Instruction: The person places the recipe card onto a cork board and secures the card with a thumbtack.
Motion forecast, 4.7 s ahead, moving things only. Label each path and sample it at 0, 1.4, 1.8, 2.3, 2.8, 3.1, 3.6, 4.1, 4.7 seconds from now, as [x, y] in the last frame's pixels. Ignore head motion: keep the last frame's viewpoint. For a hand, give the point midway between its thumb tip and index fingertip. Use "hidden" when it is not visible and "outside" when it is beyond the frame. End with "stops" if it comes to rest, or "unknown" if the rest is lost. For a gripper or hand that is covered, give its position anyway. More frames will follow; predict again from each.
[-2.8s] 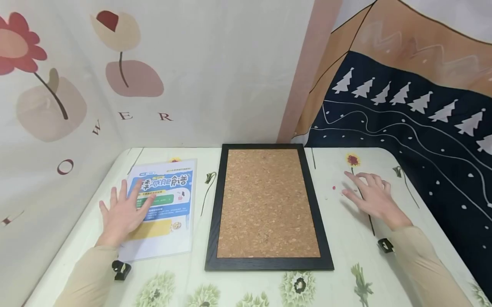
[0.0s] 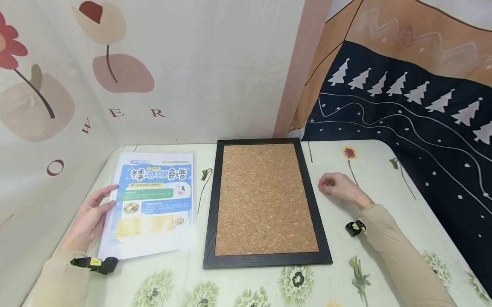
laminated recipe card: [153, 201] [156, 183] [160, 181] [175, 179] [192, 179] [203, 181] [222, 184] [241, 188] [256, 191]
white thumbtack: [321, 188] [323, 184] [321, 175] [314, 170] [307, 166] [304, 163] [295, 156] [285, 149] [282, 150]
left hand: [110, 192] [111, 174] [117, 173] [132, 169] [150, 169] [162, 170] [183, 172] [204, 174] [219, 182]
right hand: [315, 188] [318, 183] [316, 175] [309, 170] [302, 166] [299, 163] [289, 155] [279, 149] [275, 150]

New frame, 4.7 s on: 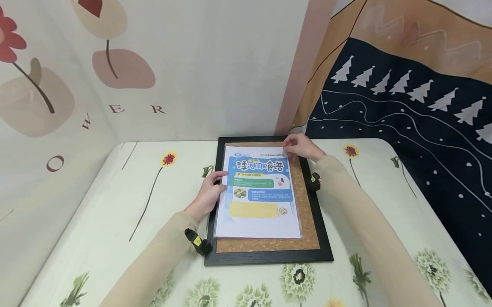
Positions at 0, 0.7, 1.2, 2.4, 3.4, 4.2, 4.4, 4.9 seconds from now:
white thumbtack: [284, 148] [270, 147] [265, 146] [259, 146] stops
right hand: [277, 148] [263, 147] [259, 145] [252, 144] stops

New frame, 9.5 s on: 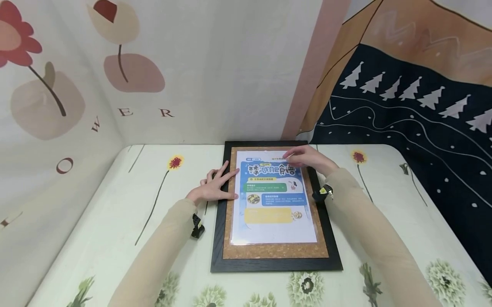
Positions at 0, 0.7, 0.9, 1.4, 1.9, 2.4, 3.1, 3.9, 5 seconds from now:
pink thumbtack: [340, 185] [340, 185] [340, 185] [340, 185] [340, 185] [340, 185] [336, 184] [330, 182] [322, 173]
right hand: [279, 159] [305, 166] [313, 168] [328, 172] [336, 176] [334, 183] [330, 184] [325, 183] [318, 171]

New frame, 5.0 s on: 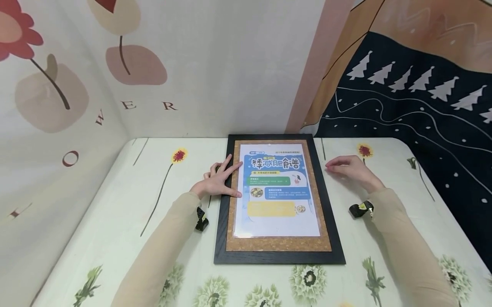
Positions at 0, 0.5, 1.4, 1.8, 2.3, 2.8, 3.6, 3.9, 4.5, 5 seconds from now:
pink thumbtack: [326, 168] [321, 161] [303, 152] [294, 154] [280, 156] [270, 160] [258, 168] [252, 171] [245, 173] [241, 175]
right hand: [322, 166] [316, 160] [297, 150] [288, 153] [273, 156] [263, 160] [251, 168] [246, 171] [238, 173] [234, 175]

